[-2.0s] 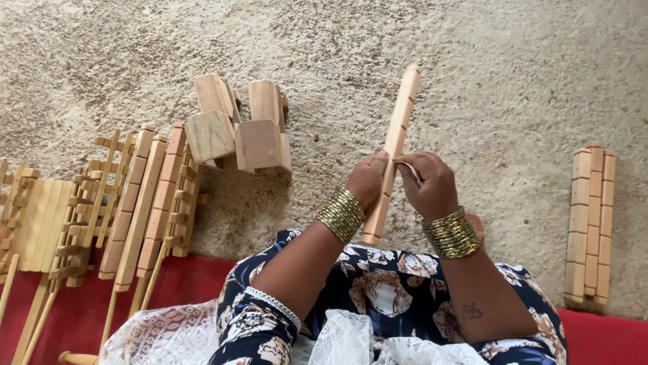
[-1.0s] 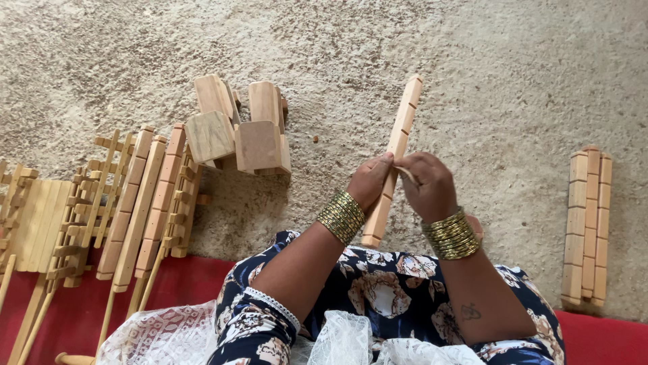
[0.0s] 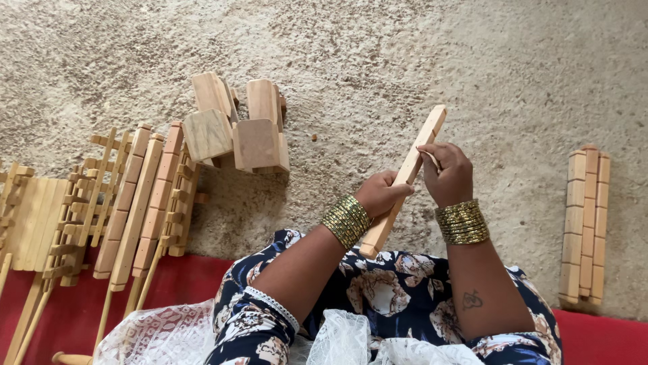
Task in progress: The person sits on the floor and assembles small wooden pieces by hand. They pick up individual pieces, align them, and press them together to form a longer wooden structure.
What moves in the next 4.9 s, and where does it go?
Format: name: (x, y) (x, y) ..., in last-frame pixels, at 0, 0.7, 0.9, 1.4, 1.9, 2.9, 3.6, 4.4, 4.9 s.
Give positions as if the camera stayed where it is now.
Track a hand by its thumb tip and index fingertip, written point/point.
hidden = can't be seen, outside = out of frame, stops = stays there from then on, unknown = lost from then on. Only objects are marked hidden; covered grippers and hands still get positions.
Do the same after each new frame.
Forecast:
long grooved wooden stick: (406, 178) (403, 179) (403, 178) (402, 178) (401, 178) (383, 175) (379, 144) (369, 144) (362, 150)
small reddish-brown sandpaper piece: (430, 158) (422, 159) (427, 158) (422, 160) (421, 160) (401, 170) (392, 171) (389, 174) hidden
left hand: (411, 191)/(407, 188) (407, 191)/(402, 190) (408, 190)/(405, 187) (406, 188)/(404, 189) (406, 189)/(404, 188) (387, 151)/(393, 168) (395, 151)/(392, 155) (385, 145)/(389, 161) (365, 136)/(367, 139)
right hand: (424, 152)/(422, 147) (417, 153)/(415, 150) (423, 152)/(421, 148) (419, 155)/(416, 149) (418, 154)/(416, 150) (401, 164)/(391, 152) (395, 172)/(388, 146) (393, 172)/(390, 142) (397, 171)/(394, 144)

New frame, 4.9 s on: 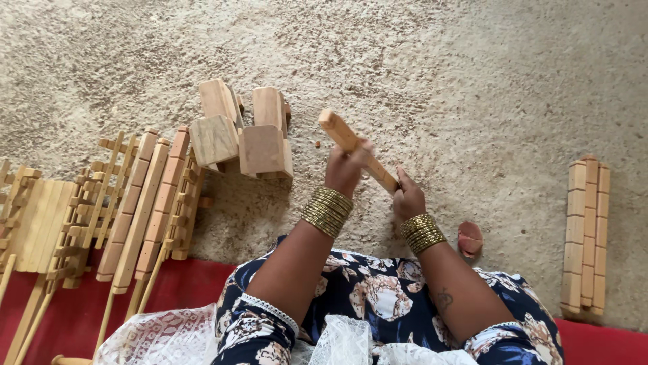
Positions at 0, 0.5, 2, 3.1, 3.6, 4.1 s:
long grooved wooden stick: (364, 157) (358, 168) (363, 173) (342, 153) (360, 169) (348, 158)
left hand: (368, 143)/(369, 146) (361, 150)/(355, 151) (370, 177)/(365, 166) (315, 125)/(303, 129) (320, 148)/(329, 154) (310, 131)/(326, 143)
right hand: (399, 178)/(396, 152) (393, 180)/(380, 158) (391, 176)/(392, 150) (393, 175)/(393, 158) (374, 172)/(369, 150) (387, 179)/(373, 155)

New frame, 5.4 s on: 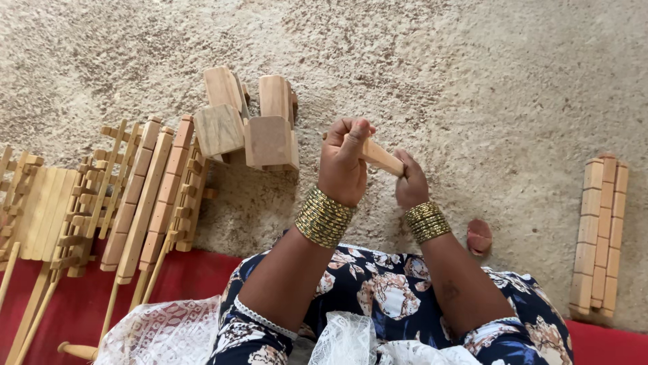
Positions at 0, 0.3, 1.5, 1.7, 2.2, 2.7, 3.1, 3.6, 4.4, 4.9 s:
long grooved wooden stick: (377, 155) (376, 154) (375, 158) (374, 163) (365, 164) (354, 161) (321, 127) (347, 122) (398, 177) (354, 141)
small reddish-brown sandpaper piece: hidden (388, 164) hidden hidden hidden hidden hidden (406, 168) hidden hidden
left hand: (358, 123)/(360, 130) (364, 129)/(365, 136) (354, 132)/(358, 134) (362, 144)/(362, 144) (333, 139)/(331, 141) (293, 141)/(312, 145) (345, 133)/(362, 136) (341, 125)/(364, 137) (390, 161)/(404, 179) (344, 137)/(359, 151)
right hand: (399, 162)/(395, 138) (397, 172)/(386, 139) (394, 172)/(397, 147) (361, 175)/(376, 153) (389, 174)/(391, 154) (398, 169)/(399, 156) (400, 173)/(409, 160) (407, 175)/(409, 147) (401, 160)/(402, 144) (357, 197)/(345, 190)

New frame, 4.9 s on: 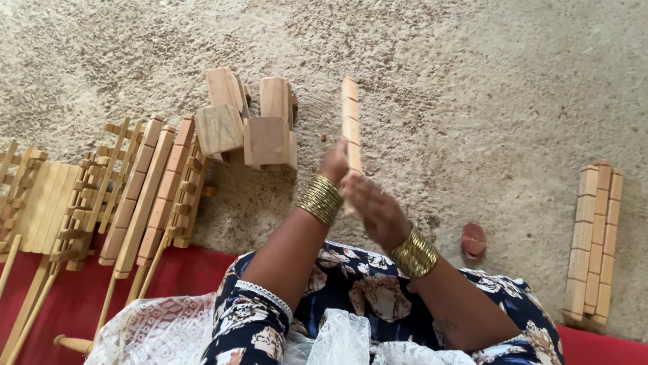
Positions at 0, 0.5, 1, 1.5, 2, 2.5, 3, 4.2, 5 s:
long grooved wooden stick: (352, 144) (381, 168) (394, 183) (377, 187) (365, 161) (350, 143) (358, 145) (380, 155) (368, 148)
small reddish-brown sandpaper piece: hidden hidden hidden hidden hidden hidden (396, 168) (414, 161) (406, 166)
left hand: (343, 140)/(358, 154) (380, 155)/(392, 167) (393, 170)/(398, 189) (382, 172)/(383, 180) (358, 133)/(385, 155) (311, 115)/(333, 118) (323, 116)/(344, 124) (362, 135)/(377, 144) (342, 121)/(360, 133)
right hand: (354, 199)/(342, 191) (379, 167)/(374, 157) (392, 161)/(402, 142) (398, 162)/(390, 150) (400, 164)/(384, 148) (394, 165)/(385, 150) (396, 165)/(391, 151) (405, 159)/(407, 151) (399, 163)/(399, 160)

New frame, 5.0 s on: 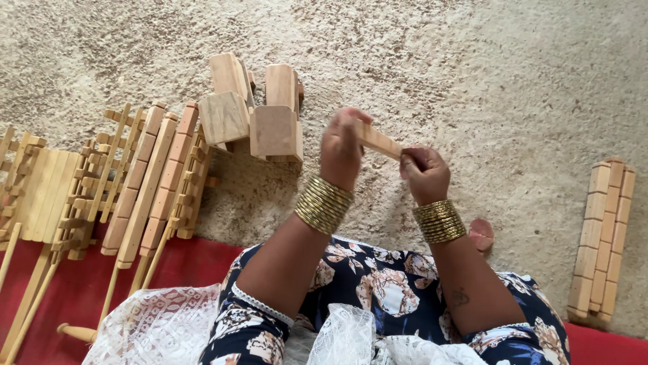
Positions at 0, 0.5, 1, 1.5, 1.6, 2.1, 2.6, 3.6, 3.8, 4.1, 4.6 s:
long grooved wooden stick: (376, 140) (376, 139) (384, 143) (381, 143) (390, 148) (385, 146) (409, 152) (411, 153) (404, 155) (423, 166) (421, 169)
small reddish-brown sandpaper piece: (413, 159) (414, 158) (411, 157) (410, 156) (417, 158) (413, 161) (426, 160) (431, 160) (425, 170) (450, 177) (456, 180)
left hand: (350, 112)/(368, 125) (354, 112)/(372, 124) (367, 119)/(384, 130) (364, 120)/(381, 131) (377, 127)/(392, 138) (366, 124)/(382, 136) (398, 146)/(406, 150) (399, 151)/(406, 152) (395, 143)/(404, 146) (412, 168)/(412, 167) (425, 176)/(421, 162)
right hand: (406, 156)/(406, 152) (406, 157)/(407, 151) (403, 158)/(403, 152) (402, 158)/(403, 151) (410, 154)/(410, 150) (404, 155)/(405, 155) (416, 161)/(420, 153) (419, 156)/(421, 150) (410, 167)/(419, 160) (431, 173)/(438, 163) (440, 171)/(449, 163)

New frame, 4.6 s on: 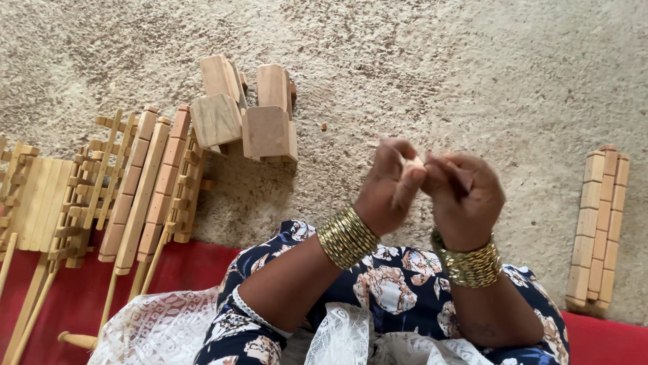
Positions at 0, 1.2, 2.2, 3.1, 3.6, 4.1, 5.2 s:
long grooved wooden stick: (415, 164) (397, 150) (419, 170) (407, 157) (426, 170) (418, 169) (390, 144)
small reddish-brown sandpaper piece: (451, 174) (421, 154) (440, 148) (436, 178) (458, 173) (448, 170) (420, 152)
left hand: (419, 171)/(415, 158) (403, 158)/(412, 142) (423, 180)/(430, 160) (417, 170)/(420, 143) (430, 189)/(436, 153) (419, 178)/(426, 148) (381, 148)/(383, 132)
right hand: (434, 166)/(442, 157) (420, 150)/(415, 152) (431, 149)/(430, 143) (437, 164)/(439, 159) (449, 171)/(446, 166) (444, 164)/(445, 163) (409, 145)/(408, 149)

